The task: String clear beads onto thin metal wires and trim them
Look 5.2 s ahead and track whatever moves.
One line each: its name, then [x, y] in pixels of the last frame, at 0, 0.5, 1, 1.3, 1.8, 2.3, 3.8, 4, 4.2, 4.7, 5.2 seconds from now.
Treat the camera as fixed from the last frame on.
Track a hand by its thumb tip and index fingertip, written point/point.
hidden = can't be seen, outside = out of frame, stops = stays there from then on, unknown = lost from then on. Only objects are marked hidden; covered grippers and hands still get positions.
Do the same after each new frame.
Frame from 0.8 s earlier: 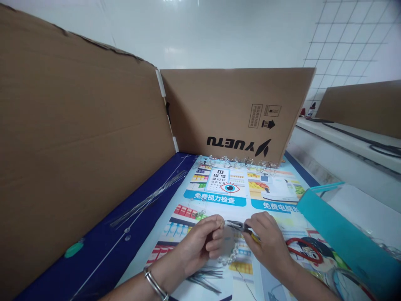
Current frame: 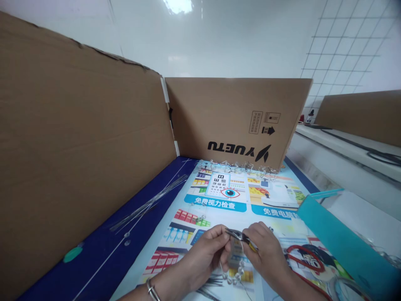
yellow-handled pliers: [242, 237] [242, 238] [240, 238] [243, 239] [243, 245] [242, 244] [240, 233] stops
thin wire strung with clear beads: [233, 269] [234, 271] [230, 271] [231, 277] [211, 285] [211, 281] [224, 249] [224, 247] [226, 246] [226, 249] [221, 245]
left hand: [229, 232]/[229, 242] [230, 234]/[229, 244] [228, 234]/[226, 240] [229, 240]/[224, 242] [229, 250]/[224, 249] [229, 247]/[225, 245] [222, 229]/[223, 240] [224, 230]/[226, 242] [224, 230]/[227, 240] [223, 234]/[226, 244] [216, 224]/[219, 231]
right hand: [245, 241]/[243, 239] [244, 242]/[243, 242] [242, 242]/[242, 242] [243, 243]/[243, 238] [247, 247]/[242, 243] [246, 245]/[243, 242] [252, 236]/[246, 229] [253, 237]/[246, 229] [254, 235]/[247, 228] [254, 235]/[247, 231] [250, 236]/[247, 235]

